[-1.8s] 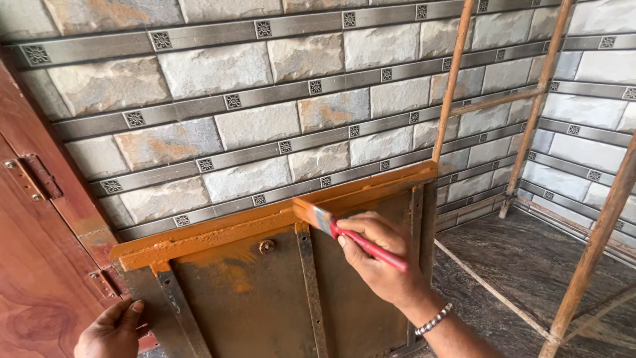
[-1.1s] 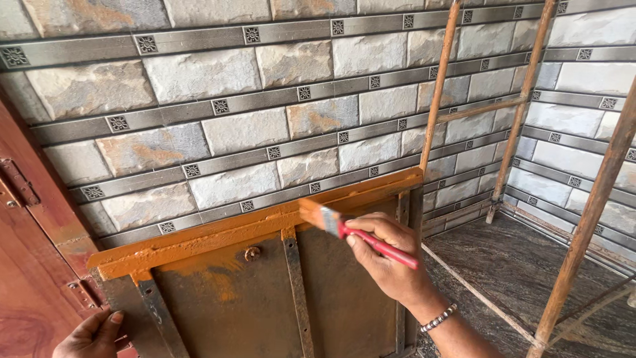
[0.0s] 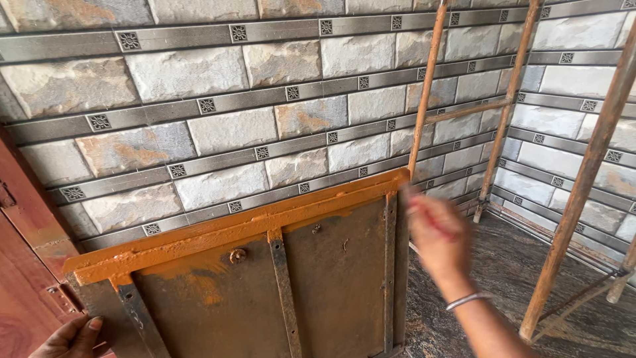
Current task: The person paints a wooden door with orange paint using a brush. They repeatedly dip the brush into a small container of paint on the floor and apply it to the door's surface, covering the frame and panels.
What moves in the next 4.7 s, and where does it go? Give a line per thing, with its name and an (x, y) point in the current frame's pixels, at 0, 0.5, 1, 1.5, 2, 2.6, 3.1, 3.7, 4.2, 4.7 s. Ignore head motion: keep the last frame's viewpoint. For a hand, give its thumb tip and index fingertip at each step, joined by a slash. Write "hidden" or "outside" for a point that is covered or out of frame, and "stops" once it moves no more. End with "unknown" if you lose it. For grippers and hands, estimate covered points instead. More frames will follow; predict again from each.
paintbrush with red handle: (417, 205) (450, 205) (388, 214) (340, 238) (338, 245) (374, 232) (389, 218) (377, 221) (291, 335) outside
left hand: (102, 300)/(103, 303) (103, 304)/(104, 305) (103, 314)/(103, 308) (98, 319)/(98, 313) (96, 322)/(94, 318) (97, 324)/(95, 321) (100, 322)/(101, 317) (98, 314)/(98, 310) (116, 305)/(114, 302) (125, 304)/(124, 296)
right hand: (415, 209)/(415, 203) (447, 204)/(449, 200) (395, 214)/(393, 208) (343, 247)/(341, 237) (338, 244)/(341, 234) (370, 231)/(375, 226) (392, 219)/(393, 212) (378, 224)/(379, 217) (297, 332)/(292, 332) outside

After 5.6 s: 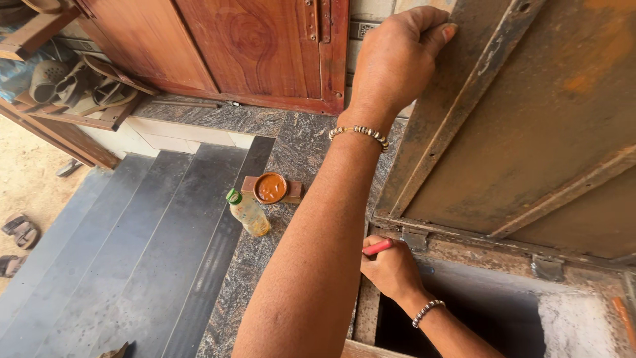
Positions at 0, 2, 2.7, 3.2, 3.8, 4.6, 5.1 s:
paintbrush with red handle: (374, 249) hidden (477, 169) (628, 58) (565, 97) (613, 91) (523, 126)
left hand: (452, 27)/(443, 19) (428, 45)/(418, 39) (431, 43)/(421, 37) (431, 46)/(423, 41) (430, 45)/(422, 38) (434, 42)/(426, 36) (428, 42)/(420, 37)
right hand: (356, 253)/(361, 252) (474, 215)/(474, 211) (480, 164)/(492, 149) (616, 87)/outside (564, 120)/(600, 106) (594, 116)/outside (517, 133)/(535, 119)

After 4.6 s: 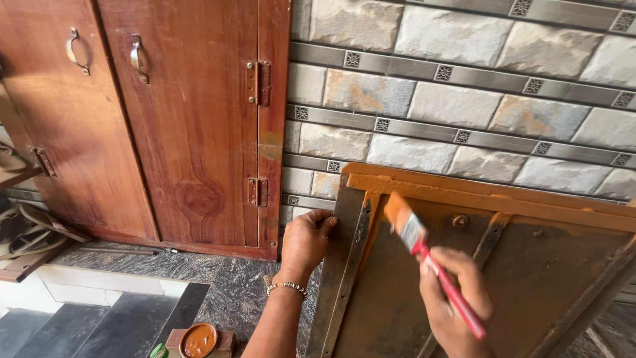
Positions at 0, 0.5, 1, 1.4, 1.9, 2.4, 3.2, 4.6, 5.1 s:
paintbrush with red handle: (425, 255) (394, 274) (378, 330) (423, 237) (390, 303) (389, 305) (379, 277) (349, 151) (344, 157)
right hand: (423, 268)/(434, 258) (392, 278)/(399, 269) (377, 328)/(378, 319) (431, 251)/(429, 240) (391, 311)/(388, 301) (387, 312)/(392, 302) (375, 286)/(376, 274) (341, 178)/(338, 170) (347, 177)/(355, 178)

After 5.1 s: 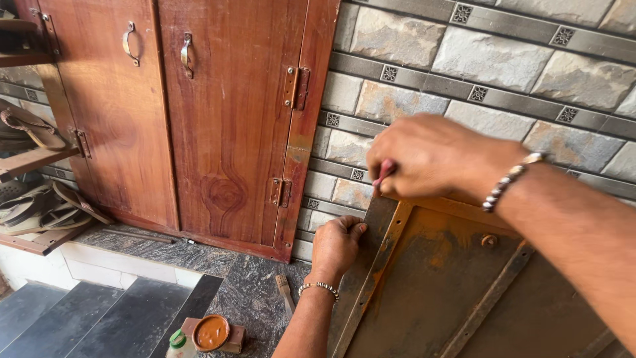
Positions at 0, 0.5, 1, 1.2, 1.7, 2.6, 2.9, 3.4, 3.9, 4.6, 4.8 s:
paintbrush with red handle: (384, 172) (397, 175) (467, 190) (563, 221) (469, 208) outside outside outside outside outside outside
left hand: (364, 225)/(361, 223) (364, 225)/(360, 222) (359, 226)/(353, 221) (358, 226)/(353, 221) (350, 228)/(346, 224) (337, 230)/(333, 226) (343, 230)/(337, 228) (344, 231)/(338, 225) (348, 230)/(345, 228) (356, 229)/(352, 226) (356, 229)/(352, 227)
right hand: (385, 192)/(392, 194) (391, 189)/(385, 183) (466, 199)/(467, 192) (559, 225)/(561, 216) (474, 217)/(479, 212) outside outside outside outside outside outside

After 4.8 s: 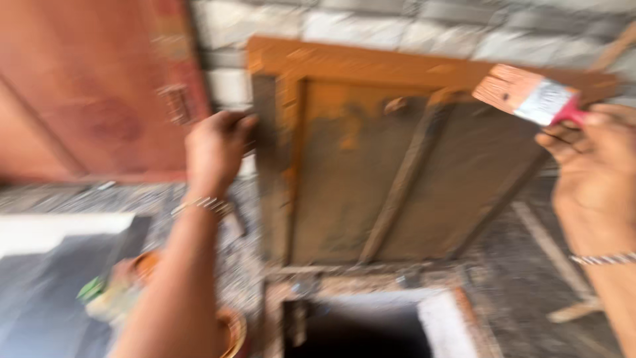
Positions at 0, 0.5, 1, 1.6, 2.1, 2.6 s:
paintbrush with red handle: (568, 111) (287, 307) (248, 315) (253, 313) (275, 313) (274, 315)
left hand: (249, 119)/(248, 119) (260, 112)/(255, 107) (260, 111)/(251, 109) (259, 112)/(256, 111) (258, 113)/(255, 109) (252, 119)/(249, 117)
right hand: (592, 120)/(593, 115) (286, 305)/(286, 305) (236, 319)/(243, 323) (240, 325)/(248, 328) (273, 310)/(275, 311) (283, 297)/(286, 298)

